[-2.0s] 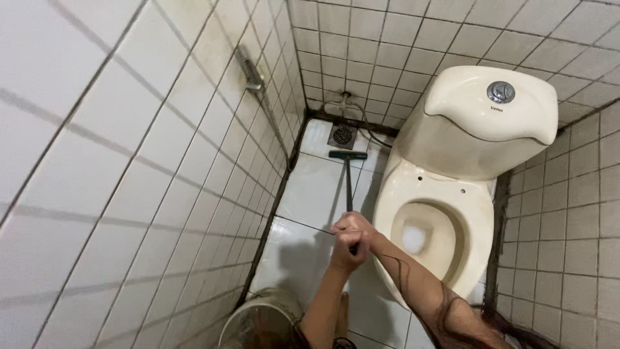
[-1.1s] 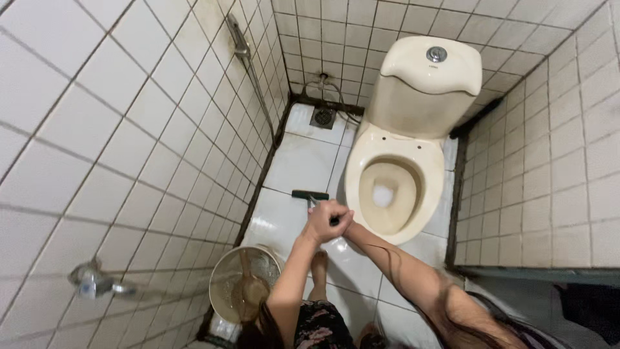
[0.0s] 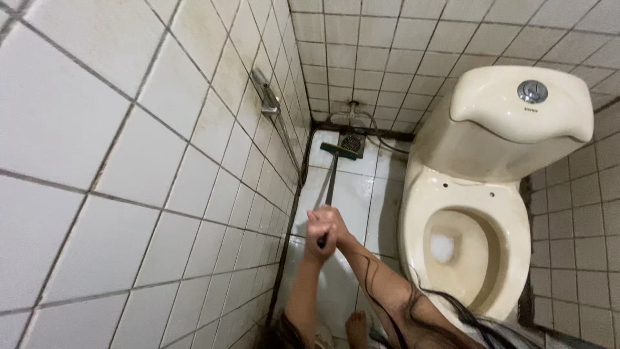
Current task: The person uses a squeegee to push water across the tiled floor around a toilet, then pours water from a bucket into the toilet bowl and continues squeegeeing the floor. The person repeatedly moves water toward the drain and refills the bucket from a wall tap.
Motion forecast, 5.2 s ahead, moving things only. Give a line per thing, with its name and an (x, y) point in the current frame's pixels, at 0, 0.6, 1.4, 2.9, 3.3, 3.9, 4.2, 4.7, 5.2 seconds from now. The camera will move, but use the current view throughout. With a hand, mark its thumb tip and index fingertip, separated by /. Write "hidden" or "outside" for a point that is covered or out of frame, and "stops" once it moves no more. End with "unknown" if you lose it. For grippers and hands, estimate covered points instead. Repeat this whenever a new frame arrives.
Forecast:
green floor squeegee with black handle: (332, 179) (353, 273) (331, 199) outside outside (431, 316) (432, 277) (421, 204) (433, 232)
left hand: (333, 226)/(328, 236) (414, 286)/(404, 291) (366, 248)/(356, 262) outside outside outside (460, 322)/(453, 334) (447, 248)/(438, 251) (451, 256)/(446, 259)
right hand: (307, 213)/(318, 224) (360, 270)/(361, 262) (327, 246)/(334, 244) (382, 342)/(392, 339) outside outside (402, 300)/(410, 308) (400, 238)/(407, 243) (403, 253)/(407, 251)

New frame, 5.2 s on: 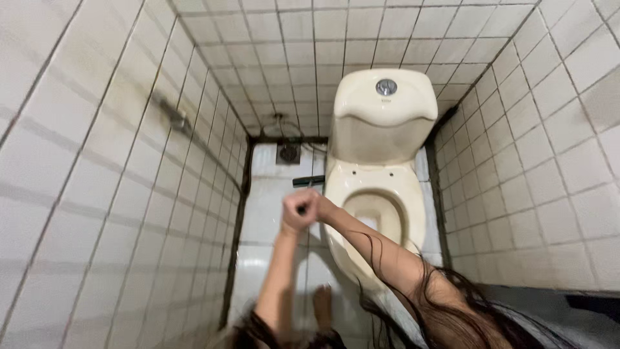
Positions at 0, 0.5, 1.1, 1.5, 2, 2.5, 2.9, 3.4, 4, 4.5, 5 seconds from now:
green floor squeegee with black handle: (310, 185) (315, 246) (282, 160) (287, 179) (313, 303) (331, 325) (277, 269) (267, 175) (272, 195) (313, 239) (307, 211)
left hand: (316, 198)/(314, 201) (325, 266)/(323, 272) (293, 189)/(291, 197) (303, 202)/(300, 205) (302, 256)/(298, 271) (346, 290)/(337, 300) (286, 256)/(287, 268) (268, 202)/(268, 212) (289, 202)/(280, 210) (340, 251)/(337, 257) (320, 233)/(318, 244)
right hand: (296, 209)/(300, 208) (296, 260)/(298, 263) (273, 193)/(282, 201) (284, 214)/(289, 211) (286, 258)/(288, 256) (312, 287)/(314, 274) (277, 267)/(276, 260) (256, 208)/(267, 211) (272, 202)/(269, 202) (312, 257)/(310, 252) (298, 247)/(307, 245)

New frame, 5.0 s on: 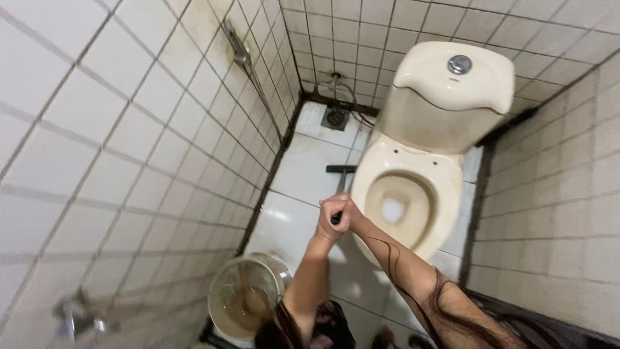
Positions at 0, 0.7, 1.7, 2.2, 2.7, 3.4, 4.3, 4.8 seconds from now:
green floor squeegee with black handle: (342, 181) (325, 129) (316, 243) (318, 174) (321, 129) (274, 235) (346, 231) (336, 165)
left hand: (350, 203)/(345, 214) (323, 161)/(319, 174) (328, 281)/(323, 290) (320, 212)/(316, 224) (325, 159)/(322, 169) (315, 208)/(317, 218) (384, 250)/(372, 263) (346, 206)/(339, 215)
right hand: (323, 213)/(332, 215) (303, 171)/(311, 176) (301, 264)/(312, 269) (298, 210)/(306, 216) (307, 171)/(308, 172) (286, 228)/(292, 230) (342, 248)/(344, 243) (323, 197)/(333, 203)

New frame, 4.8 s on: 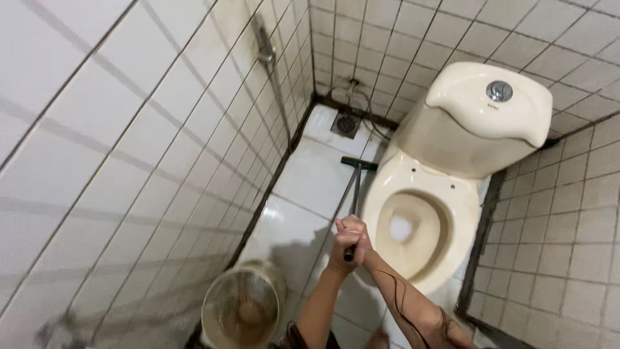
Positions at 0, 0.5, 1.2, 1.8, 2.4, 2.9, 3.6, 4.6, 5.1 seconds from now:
green floor squeegee with black handle: (356, 192) (357, 149) (339, 333) outside (351, 229) (340, 146) (320, 215) (361, 161) (356, 134)
left hand: (364, 239)/(356, 248) (370, 200)/(361, 210) (362, 280)/(348, 294) outside (370, 265)/(371, 277) (349, 191)/(348, 201) (369, 218)/(357, 229) (372, 218)/(361, 224) (374, 178)/(368, 185)
right hand: (337, 223)/(346, 231) (338, 197)/(347, 198) (314, 282)/(308, 272) (354, 348)/(347, 340) (351, 269)/(354, 265) (334, 201)/(332, 200) (328, 226)/(332, 223) (345, 201)/(355, 207) (343, 177)/(342, 175)

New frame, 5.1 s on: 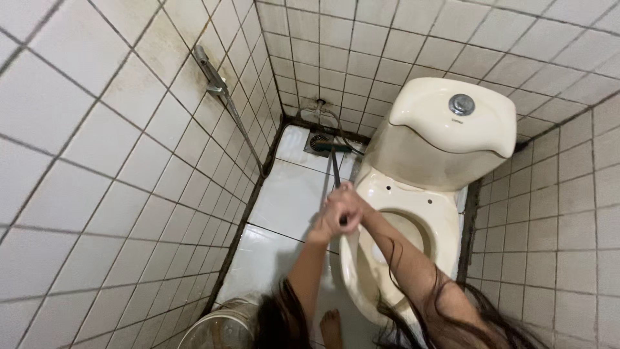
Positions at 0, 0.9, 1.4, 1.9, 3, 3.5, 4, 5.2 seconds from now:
green floor squeegee with black handle: (335, 168) outside (323, 240) (299, 187) outside outside outside outside
left hand: (358, 217)/(353, 224) outside (326, 287)/(317, 300) (295, 223)/(289, 232) outside outside outside outside
right hand: (328, 210)/(327, 208) outside (300, 273)/(309, 277) (280, 230)/(285, 227) outside outside outside outside

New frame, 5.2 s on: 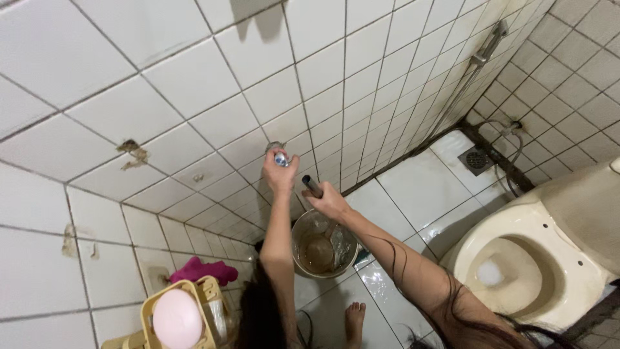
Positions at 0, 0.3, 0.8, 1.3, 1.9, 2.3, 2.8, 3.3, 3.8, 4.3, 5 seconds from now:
green floor squeegee with black handle: (321, 197) (323, 197) (345, 225) (386, 255) outside outside outside outside outside outside outside
left hand: (296, 155)/(286, 151) (296, 164)/(291, 158) (282, 148)/(270, 146) (294, 167)/(263, 152) outside outside outside outside outside outside outside
right hand: (304, 195)/(316, 201) (305, 195)/(318, 202) (318, 192)/(331, 202) (370, 214)/(377, 230) outside outside outside outside outside outside outside

